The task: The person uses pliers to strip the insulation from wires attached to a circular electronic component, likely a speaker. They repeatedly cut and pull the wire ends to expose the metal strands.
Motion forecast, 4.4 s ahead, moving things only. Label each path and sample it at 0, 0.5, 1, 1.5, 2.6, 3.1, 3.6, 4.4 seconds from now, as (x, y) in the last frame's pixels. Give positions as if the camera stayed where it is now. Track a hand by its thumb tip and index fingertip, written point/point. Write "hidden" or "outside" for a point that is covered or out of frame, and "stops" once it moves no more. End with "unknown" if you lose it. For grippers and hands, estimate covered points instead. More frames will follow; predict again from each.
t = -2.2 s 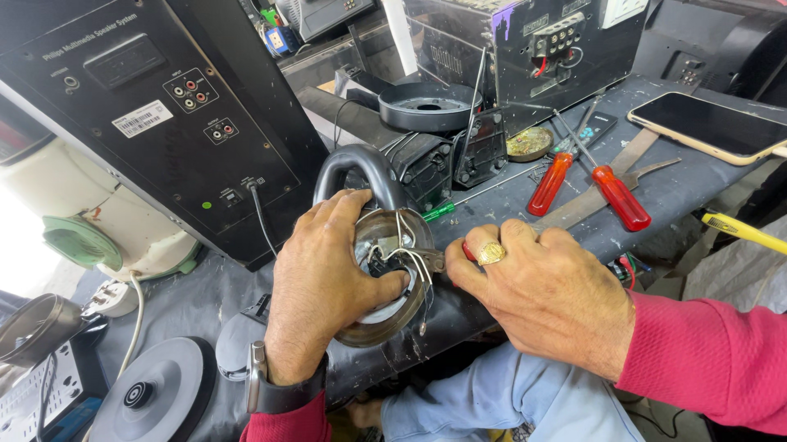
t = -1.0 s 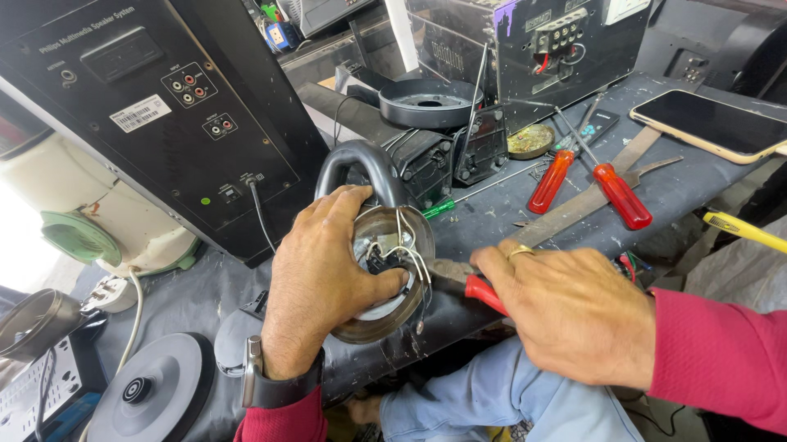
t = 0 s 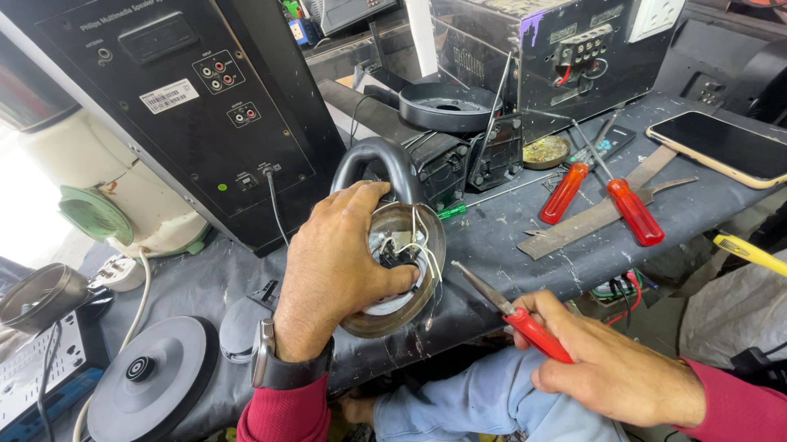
red-handled needle-nose pliers: (521, 319) (499, 282) (485, 272) (476, 264) (468, 281) (492, 259) (566, 363) (550, 359)
left hand: (411, 272)/(381, 188) (413, 269)/(383, 185) (410, 270)/(380, 185) (411, 269)/(382, 185) (414, 270)/(382, 185) (411, 269)/(382, 187) (416, 273)/(377, 187) (396, 286)/(362, 194)
right hand: (545, 378)/(525, 324) (525, 324)/(516, 246) (522, 280)/(505, 243) (520, 277)/(492, 236) (512, 305)/(507, 278) (539, 291)/(531, 257) (557, 413)/(536, 388) (542, 375)/(527, 300)

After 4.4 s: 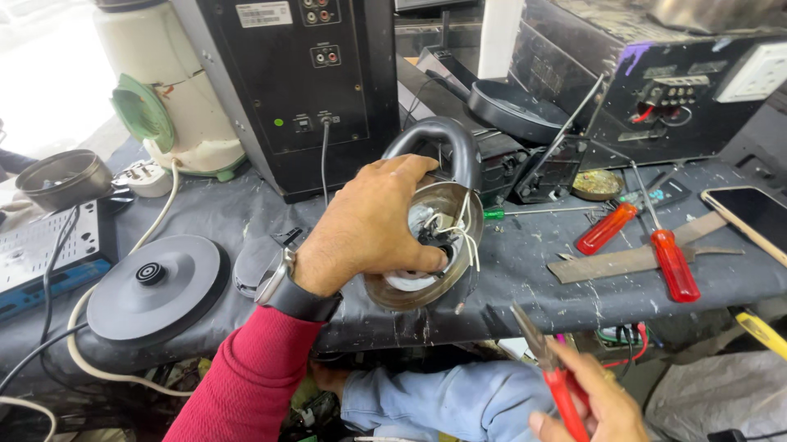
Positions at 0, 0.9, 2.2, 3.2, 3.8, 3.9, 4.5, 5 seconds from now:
steel electric kettle with black handle: (425, 231) (431, 228) (419, 223) stops
red-handled needle-nose pliers: (553, 371) (509, 266) (541, 289) (508, 276) (504, 274) (503, 274) (504, 279) (509, 287)
left hand: (437, 259)/(428, 165) (436, 255)/(426, 160) (440, 255)/(415, 157) (452, 195)/(411, 173) stops
right hand: (540, 383)/(547, 311) (519, 286)/(514, 238) (565, 336)/(556, 284) (540, 306)/(517, 247) (542, 294)/(519, 248) (542, 295)/(520, 249) (532, 305)/(522, 252) (511, 318)/(540, 282)

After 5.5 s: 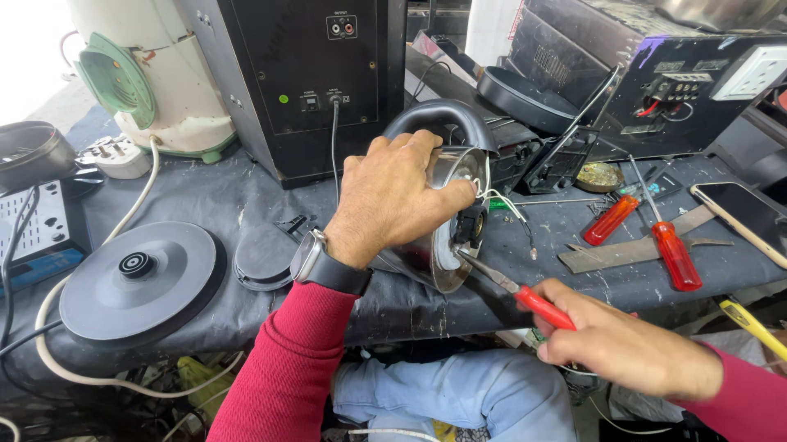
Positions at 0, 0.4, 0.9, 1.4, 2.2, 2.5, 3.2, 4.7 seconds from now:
steel electric kettle with black handle: (438, 211) (439, 212) (439, 212) (440, 211) (447, 209) (443, 221) (423, 228) (421, 222)
red-handled needle-nose pliers: (524, 295) (533, 282) (526, 274) (526, 276) (559, 308) (609, 291) (638, 244) (631, 248)
left hand: (464, 191)/(433, 147) (464, 189)/(432, 150) (464, 189)/(433, 150) (467, 188)/(435, 156) (480, 208)/(437, 142) (476, 277)/(435, 159) (420, 229)/(419, 157) (432, 214)/(415, 156)
right hand: (539, 344)/(534, 313) (560, 323)/(563, 257) (553, 305)/(554, 248) (542, 280)/(567, 259) (590, 359)/(594, 292) (640, 352)/(651, 279) (620, 265)/(656, 234) (525, 210)/(531, 208)

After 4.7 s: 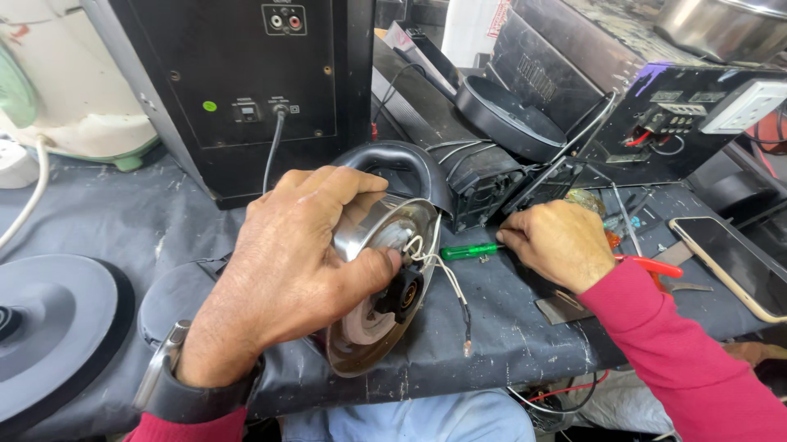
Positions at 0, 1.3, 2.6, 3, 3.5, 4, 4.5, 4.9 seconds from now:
steel electric kettle with black handle: (375, 270) outside outside outside outside outside outside outside
left hand: (388, 263)/(371, 186) outside outside outside outside outside outside outside
right hand: (502, 237)/(508, 234) (509, 436)/(493, 436) outside outside outside outside outside outside

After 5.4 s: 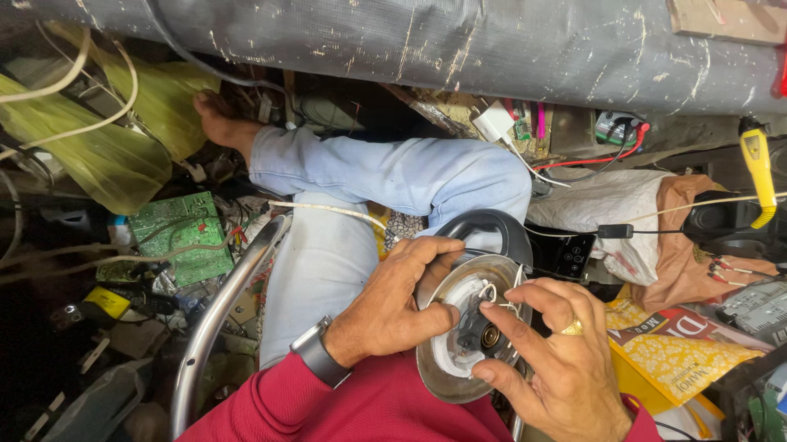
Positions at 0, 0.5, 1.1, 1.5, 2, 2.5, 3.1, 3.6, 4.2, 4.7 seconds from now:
steel electric kettle with black handle: (472, 317) (467, 317) (462, 314) (450, 315) (446, 322) (438, 319) (429, 314) (434, 302) (423, 284) (429, 291)
red-handled needle-nose pliers: outside outside outside outside outside outside outside (631, 198) (574, 361) (520, 321)
left hand: (447, 316)/(456, 244) (444, 317)/(455, 247) (438, 318)/(448, 244) (415, 314)/(439, 251) (407, 321)/(444, 257) (409, 327)/(421, 246) (403, 320)/(415, 242) (410, 319)/(425, 230) (402, 314)/(413, 223) (407, 315)/(422, 236)
right hand: (473, 370)/(488, 309) (503, 367)/(490, 306) (490, 361)/(480, 298) (541, 311)/(551, 274) (714, 138)/(734, 128) (711, 16)/(698, 8) (677, 28)/(677, 27) (595, 256)/(593, 260) (545, 378)/(539, 367) (530, 352)/(538, 333)

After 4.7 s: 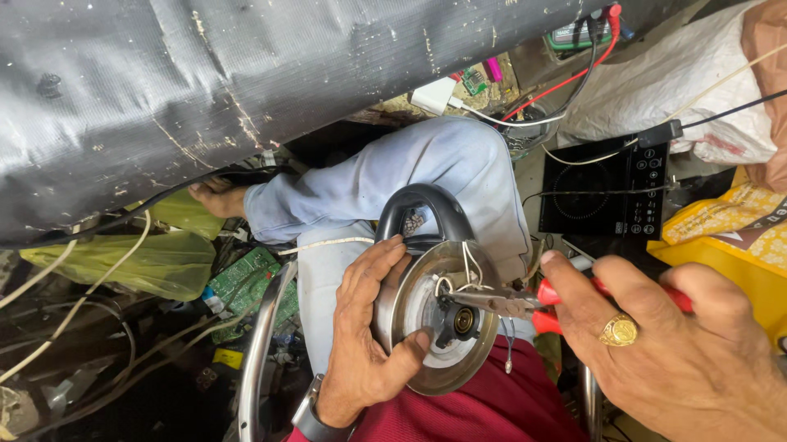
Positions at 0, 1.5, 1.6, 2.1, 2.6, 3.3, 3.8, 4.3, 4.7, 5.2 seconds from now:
steel electric kettle with black handle: (433, 304) (430, 290) (426, 289) (412, 279) (426, 283) (431, 279) (432, 274) stops
red-handled needle-nose pliers: (541, 306) (510, 289) (516, 286) (552, 288) (580, 265) (568, 258) (595, 254) (591, 235) (574, 230) (578, 229)
left hand: (422, 340)/(400, 249) (446, 330)/(401, 240) (448, 329)/(400, 239) (465, 328)/(404, 238) (481, 329)/(414, 237) (490, 327)/(419, 234) (490, 321)/(418, 230) (504, 325)/(415, 225) stops
right hand: (576, 324)/(578, 297) (558, 306)/(572, 277) (563, 315)/(573, 293) (589, 317)/(588, 313) (609, 289)/(610, 248) (586, 279)/(593, 238) (636, 283)/(633, 276) (637, 256)/(623, 221) (599, 250)/(596, 212) (605, 252)/(618, 219)

